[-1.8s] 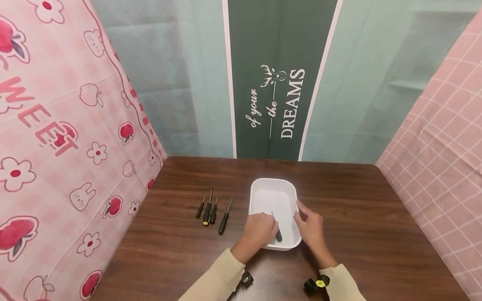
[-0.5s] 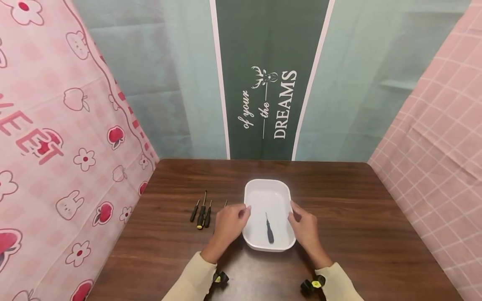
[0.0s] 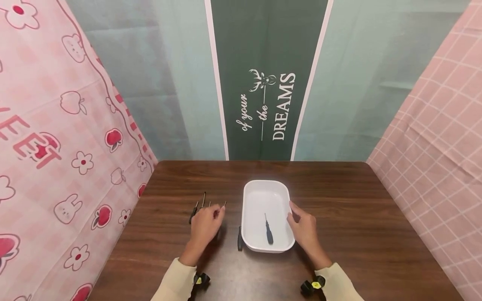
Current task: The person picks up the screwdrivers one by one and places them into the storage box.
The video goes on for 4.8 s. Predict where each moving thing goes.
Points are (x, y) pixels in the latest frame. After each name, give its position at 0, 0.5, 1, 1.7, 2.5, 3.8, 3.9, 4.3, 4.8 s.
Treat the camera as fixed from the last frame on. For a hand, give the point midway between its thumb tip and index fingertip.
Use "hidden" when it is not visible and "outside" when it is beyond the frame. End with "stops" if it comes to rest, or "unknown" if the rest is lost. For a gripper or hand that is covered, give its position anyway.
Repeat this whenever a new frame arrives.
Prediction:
left hand: (225, 215) (203, 214) (197, 217) (194, 216) (196, 219) (193, 217) (193, 217) (195, 215) (198, 213)

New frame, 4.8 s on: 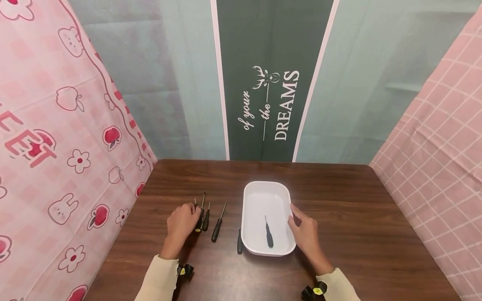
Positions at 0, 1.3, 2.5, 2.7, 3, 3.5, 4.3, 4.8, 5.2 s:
small black screwdriver: (195, 207) (205, 208) (213, 206) (215, 206) (220, 206) (224, 207) (231, 206) (234, 208) (236, 207)
left hand: (198, 215) (210, 216) (215, 217) (218, 216) (222, 216) (227, 216) (234, 216) (237, 217) (239, 217)

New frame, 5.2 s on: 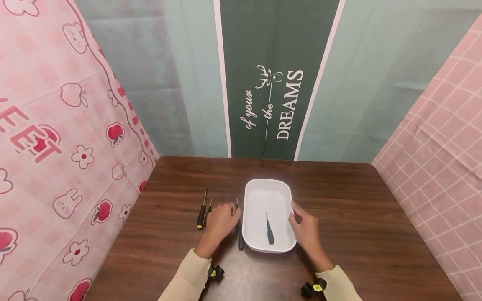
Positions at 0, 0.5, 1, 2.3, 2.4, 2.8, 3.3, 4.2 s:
small black screwdriver: (237, 206) (238, 206) (238, 205) (247, 205) (249, 205) (256, 209) (258, 208) (262, 210)
left hand: (240, 216) (241, 216) (241, 215) (251, 214) (252, 214) (260, 217) (261, 217) (265, 219)

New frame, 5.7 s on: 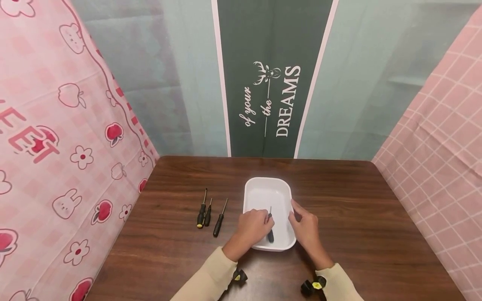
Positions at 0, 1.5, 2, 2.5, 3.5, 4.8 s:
small black screwdriver: (270, 216) (274, 218) (275, 219) (275, 220) (275, 222) (282, 231)

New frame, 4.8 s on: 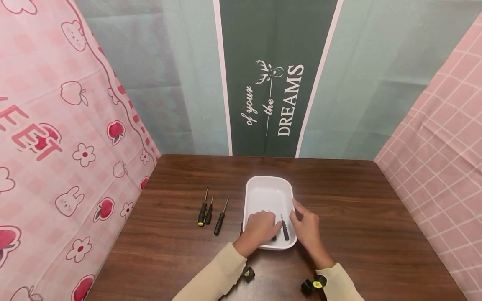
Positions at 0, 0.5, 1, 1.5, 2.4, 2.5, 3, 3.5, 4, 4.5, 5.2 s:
left hand: (281, 228) (281, 227) (281, 225) (278, 217) (271, 213) (270, 213) (267, 212) (259, 210) (251, 210) (245, 212) (230, 209)

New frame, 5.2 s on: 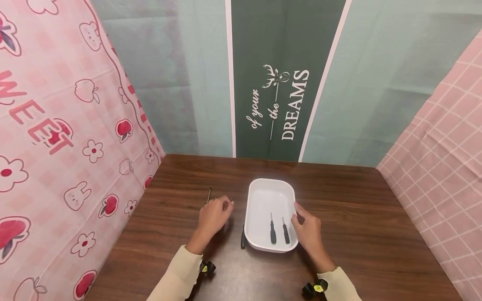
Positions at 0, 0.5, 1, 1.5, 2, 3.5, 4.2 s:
left hand: (235, 207) (226, 206) (217, 207) (208, 207) (208, 210) (208, 214) (209, 214)

